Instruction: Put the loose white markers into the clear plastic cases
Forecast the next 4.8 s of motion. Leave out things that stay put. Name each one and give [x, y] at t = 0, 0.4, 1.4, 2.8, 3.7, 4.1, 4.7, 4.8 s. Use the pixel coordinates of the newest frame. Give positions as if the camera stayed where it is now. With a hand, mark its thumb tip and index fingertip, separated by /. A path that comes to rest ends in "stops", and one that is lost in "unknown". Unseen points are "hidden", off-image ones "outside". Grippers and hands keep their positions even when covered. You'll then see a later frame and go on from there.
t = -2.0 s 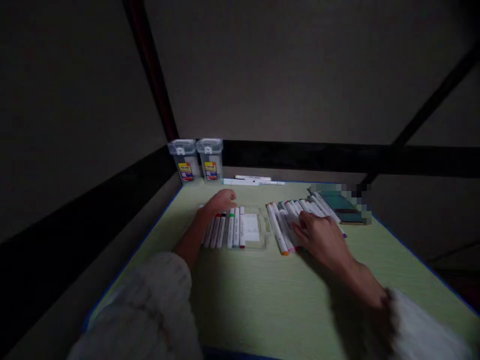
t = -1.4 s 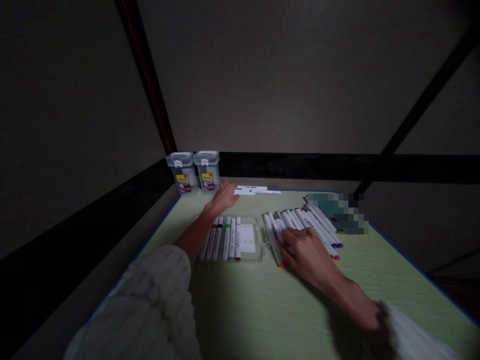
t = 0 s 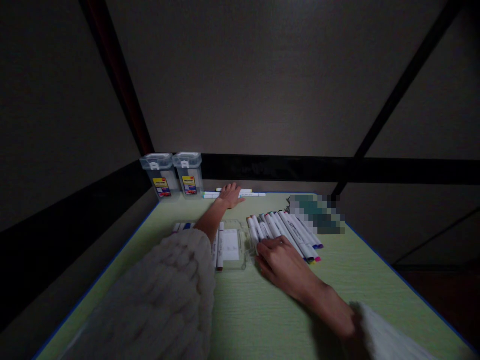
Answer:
white marker with turquoise ends: hidden hidden hidden [204, 212] [216, 219] stops
white marker with dark ends: [251, 195] [251, 195] [251, 197] [247, 206] stops
white marker: [235, 190] [234, 190] [236, 193] [233, 202] stops
left hand: [245, 199]/[240, 191] [245, 199]/[240, 191] [244, 199]/[241, 193] [234, 211]/[235, 201] [213, 216]/[215, 215] [203, 219]/[204, 217] stops

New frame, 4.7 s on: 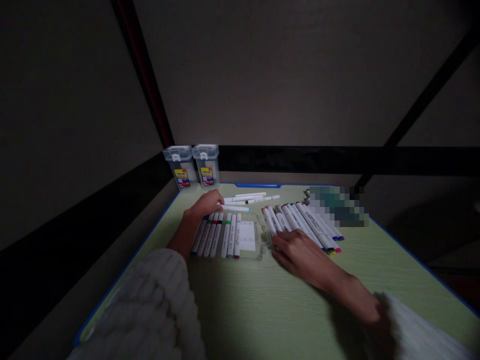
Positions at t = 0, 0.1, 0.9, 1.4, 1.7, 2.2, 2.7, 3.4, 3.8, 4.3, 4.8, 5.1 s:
white marker with turquoise ends: [234, 208] [233, 206] [240, 199] [256, 217] [262, 228] [256, 225] [250, 228] [245, 237] stops
left hand: [220, 207]/[222, 205] [221, 206]/[222, 204] [229, 206]/[233, 206] [239, 218]/[233, 221] [244, 223]/[241, 227] [235, 212]/[232, 210] [234, 210]/[229, 209] [236, 217]/[245, 212] [235, 219]/[246, 212] stops
right hand: [275, 249]/[278, 254] [275, 250]/[277, 254] [275, 250]/[278, 254] [278, 237]/[277, 227] [281, 233]/[277, 226] [277, 242]/[273, 238] [269, 253]/[267, 247] [254, 270]/[246, 261] [248, 273]/[243, 264] [247, 271]/[242, 256] [247, 268]/[243, 251] [247, 267]/[244, 249]

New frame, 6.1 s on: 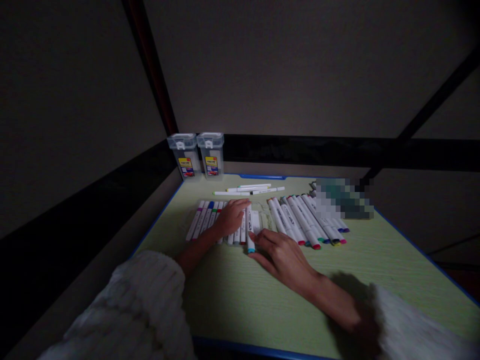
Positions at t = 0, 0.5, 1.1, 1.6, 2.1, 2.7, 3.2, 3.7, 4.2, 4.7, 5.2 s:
white marker with turquoise ends: [250, 227] [249, 226] [250, 227] [250, 228] [267, 221] [293, 213] [300, 207] [303, 222] [298, 224] stops
left hand: [241, 212]/[253, 203] [241, 212]/[249, 198] [240, 212]/[250, 199] [238, 211]/[250, 205] [250, 214]/[252, 206] [266, 230]/[261, 229] [263, 225]/[262, 227] [248, 210]/[250, 214] [247, 210]/[248, 214] [245, 209]/[247, 211] [235, 208]/[232, 196]
right hand: [251, 254]/[250, 240] [250, 253]/[250, 242] [250, 256]/[249, 241] [253, 257]/[249, 238] [285, 238]/[273, 225] [289, 217]/[281, 211] [298, 206]/[297, 219] [297, 216]/[305, 227] [293, 220]/[302, 228] [294, 219]/[300, 225] [267, 240]/[270, 246]

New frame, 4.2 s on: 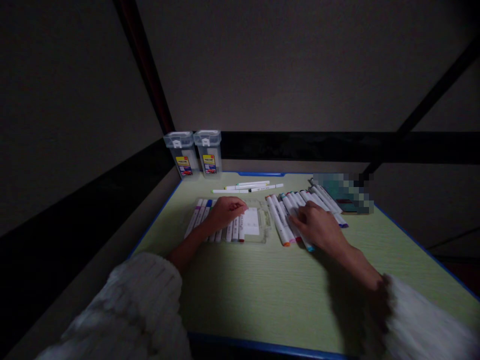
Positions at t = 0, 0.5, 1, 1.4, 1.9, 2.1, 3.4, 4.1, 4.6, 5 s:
left hand: [245, 208]/[247, 211] [243, 207]/[245, 209] [234, 206]/[231, 194] [235, 206]/[228, 192] [236, 206]/[229, 194] [236, 207]/[229, 196] [234, 205]/[226, 200] [230, 202]/[226, 199] [226, 199]/[228, 200] [226, 198]/[228, 199]
right hand: [292, 216]/[300, 225] [292, 215]/[299, 222] [265, 237]/[269, 243] [262, 240]/[265, 247] [260, 245]/[264, 250] stops

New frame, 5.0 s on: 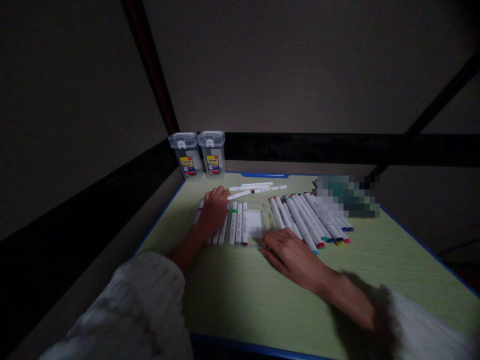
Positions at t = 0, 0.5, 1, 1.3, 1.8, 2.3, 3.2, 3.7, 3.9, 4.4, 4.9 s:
white marker with lime green ends: [233, 196] [249, 196] [255, 209] [253, 214] [253, 215] [252, 216] [251, 217] [250, 220] stops
left hand: [229, 199]/[231, 200] [243, 204]/[244, 203] [262, 217]/[254, 207] [261, 220]/[251, 194] [261, 222]/[248, 191] [260, 220]/[248, 193] [245, 199]/[251, 192] [241, 203]/[248, 198] [241, 205]/[247, 200] [242, 207]/[247, 201] [243, 210]/[248, 202]
right hand: [264, 250]/[266, 255] [265, 247]/[268, 255] [271, 243]/[269, 253] [270, 244]/[269, 253] [269, 245]/[268, 254] [262, 251]/[265, 255] [258, 248]/[257, 247] [256, 246]/[253, 242] [255, 246]/[250, 235] stops

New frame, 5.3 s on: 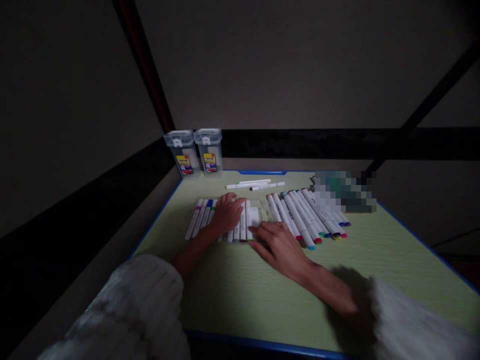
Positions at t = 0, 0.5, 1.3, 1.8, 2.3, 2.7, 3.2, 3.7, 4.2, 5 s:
left hand: [241, 208]/[246, 201] [238, 207]/[247, 201] [238, 207]/[248, 203] [238, 208]/[249, 204] [238, 206]/[248, 203] [247, 187]/[251, 183] [250, 189]/[255, 186] [251, 190]/[255, 191] [249, 193]/[249, 191] [247, 190]/[249, 189]
right hand: [252, 241]/[248, 233] [252, 244]/[247, 234] [252, 245]/[250, 240] [252, 244]/[249, 242] [252, 242]/[252, 246] stops

